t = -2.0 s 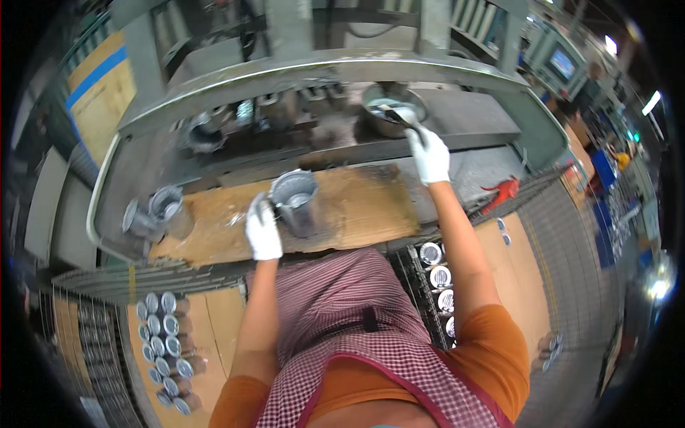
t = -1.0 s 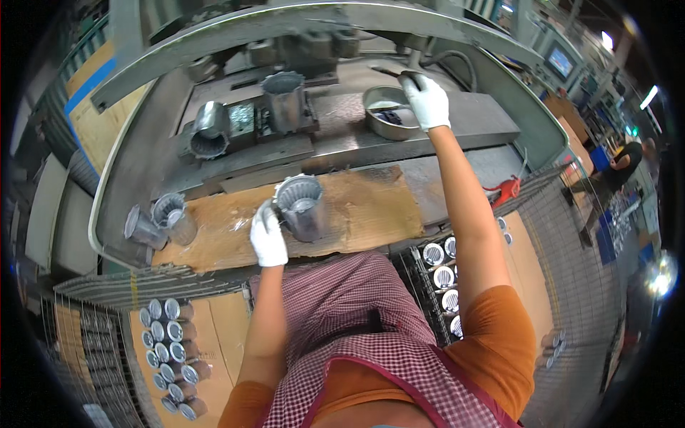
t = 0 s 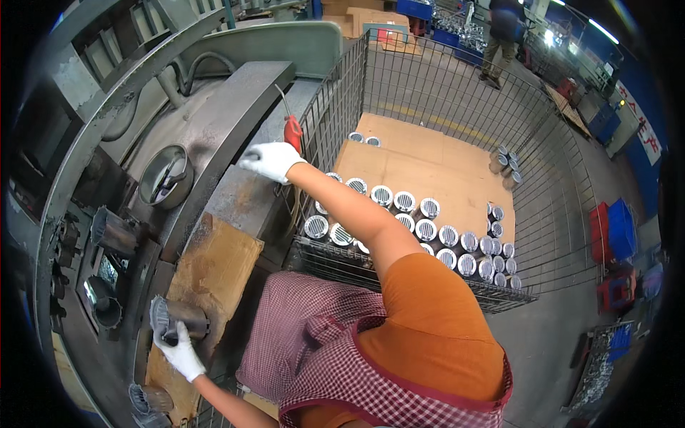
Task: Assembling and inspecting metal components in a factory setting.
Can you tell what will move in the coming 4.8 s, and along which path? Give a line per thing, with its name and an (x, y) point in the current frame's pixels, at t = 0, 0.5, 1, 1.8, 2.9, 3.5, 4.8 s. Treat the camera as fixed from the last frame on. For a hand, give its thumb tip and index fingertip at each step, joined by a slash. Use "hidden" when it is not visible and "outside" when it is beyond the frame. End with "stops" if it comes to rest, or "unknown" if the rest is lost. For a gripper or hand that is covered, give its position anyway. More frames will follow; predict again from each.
finned metal housing: (178, 320) (194, 331) (212, 335) (345, 235) (449, 219) stops
left hand: (175, 323)/(153, 323) (256, 329)/(214, 333) (277, 344)/(233, 343) (286, 286)/(249, 265) (277, 300)/(259, 284) (180, 315)/(174, 317) (181, 317)/(156, 321)
right hand: (244, 161)/(251, 156) (266, 144)/(276, 144) (266, 145)/(275, 141) (364, 213)/(348, 220) (443, 219)/(454, 217) (345, 164)/(348, 147) (273, 150)/(278, 148)

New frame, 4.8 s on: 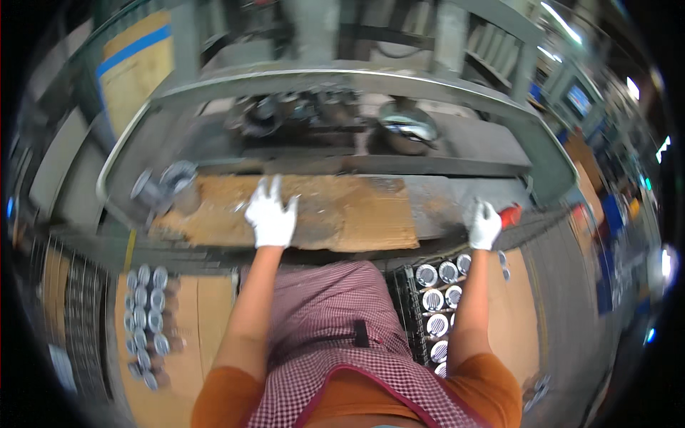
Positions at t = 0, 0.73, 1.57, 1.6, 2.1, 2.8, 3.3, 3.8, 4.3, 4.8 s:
left hand: (294, 199)/(275, 176) (299, 198)/(281, 177) (299, 198)/(286, 187) (300, 200)/(288, 192) (288, 198)/(274, 180) (286, 202)/(275, 184) (286, 195)/(271, 180) (292, 200)/(281, 190) (300, 199)/(291, 196) (301, 199)/(285, 183)

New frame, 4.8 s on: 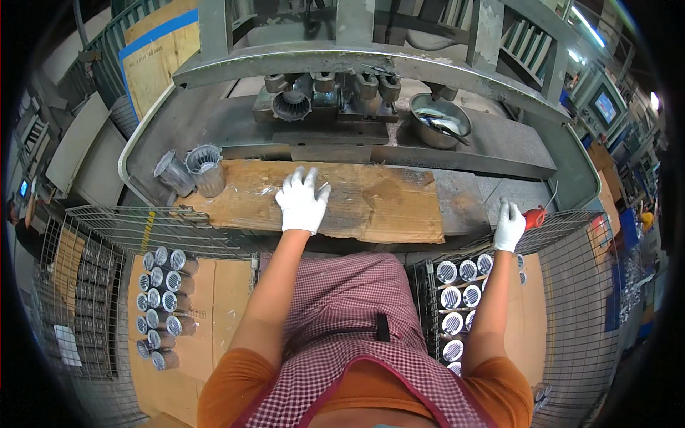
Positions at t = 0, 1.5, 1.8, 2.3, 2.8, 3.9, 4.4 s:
finned metal housing: (366, 98) (366, 98) (366, 98) (375, 90) (335, 182) (342, 186) (342, 186)
finned metal housing: (292, 101) (292, 101) (292, 101) (292, 101) (268, 95) (341, 86) (339, 96)
finned metal housing: (207, 170) (207, 170) (207, 170) (207, 170) (207, 170) (207, 170) (217, 184)
left hand: (328, 187)/(312, 170) (328, 190)/(317, 180) (332, 193)/(321, 190) (329, 192)/(321, 188) (290, 99)/(278, 105) (218, 119)/(205, 136) (194, 191)/(199, 187)
right hand: (503, 200)/(504, 209) (409, 191)/(412, 186) (358, 197)/(362, 196) (367, 87)/(377, 85) (320, 197)/(334, 189) (337, 117)/(353, 117) (457, 173)/(462, 170)

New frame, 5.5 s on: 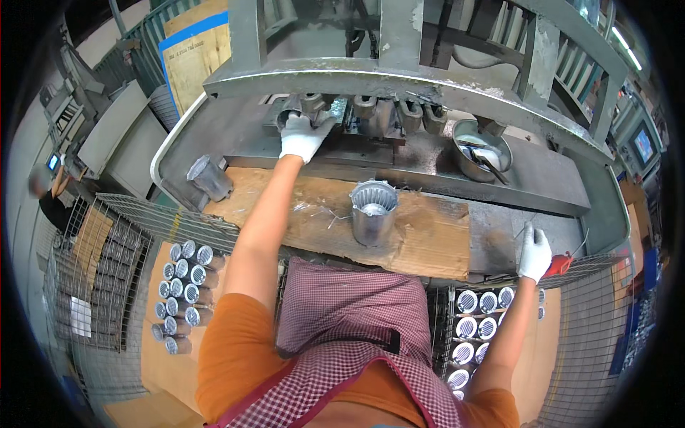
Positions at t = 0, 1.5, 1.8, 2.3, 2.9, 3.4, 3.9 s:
finned metal housing: (374, 213) (411, 223) (409, 220) (399, 227) (358, 207) stops
red air blow gun: (558, 265) (439, 271) (438, 257) (423, 270) (577, 251) (555, 269) (555, 269)
left hand: (321, 116)/(305, 120) (415, 242)/(426, 216) (413, 236)/(418, 210) (400, 243)/(403, 219) (335, 200)/(319, 177) (325, 203)/(321, 192) (329, 200)/(327, 193)
right hand: (529, 224)/(533, 232) (424, 277)/(432, 263) (424, 265)/(440, 265) (408, 280)/(424, 275) (562, 242)/(568, 238) (477, 274)/(489, 274) (505, 248)/(506, 246)

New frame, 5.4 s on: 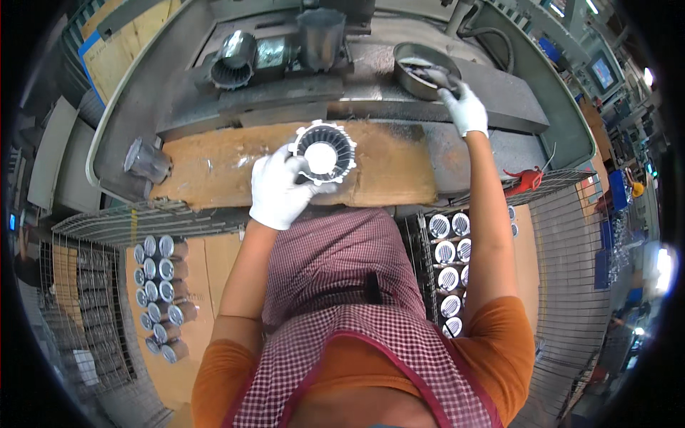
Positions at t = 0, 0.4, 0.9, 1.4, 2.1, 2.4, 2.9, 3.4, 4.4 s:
finned metal housing: (323, 154) (386, 212) (436, 241) (501, 312) (478, 344) hidden hidden hidden hidden
left hand: (330, 191)/(306, 170) (372, 261)/(353, 222) (413, 285)/(424, 224) (350, 223)/(347, 193) (367, 233)/(370, 206) (381, 242)/(380, 217) (310, 223)/(303, 217) (191, 286)/(172, 293) (183, 290)/(180, 298)
right hand: (442, 90)/(455, 81) (434, 173)/(442, 157) (475, 222)/(416, 203) (506, 315)/(505, 319) (474, 343)/(470, 345) (496, 294)/(505, 289) (496, 154)/(496, 148) (503, 149)/(506, 152) (511, 146)/(516, 153)

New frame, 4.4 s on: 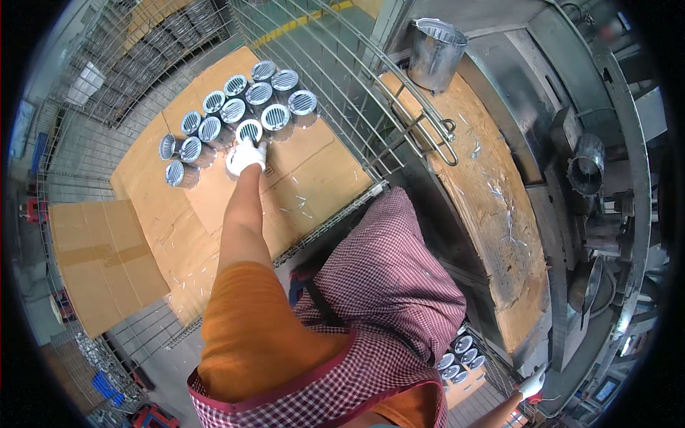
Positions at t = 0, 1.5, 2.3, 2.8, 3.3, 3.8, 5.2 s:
finned metal housing: (250, 135) (271, 175) (282, 182) (374, 198) (491, 134) (495, 133) (488, 150)
finned metal housing: (237, 163) (247, 194) (264, 200) (320, 173) (491, 85) (499, 101) (499, 101)
left hand: (264, 144)/(250, 143) (283, 195)/(271, 194) (270, 175)/(271, 167) (332, 188)/(341, 189) (490, 100)/(488, 101) (507, 160)/(495, 143) (515, 234)/(523, 220)

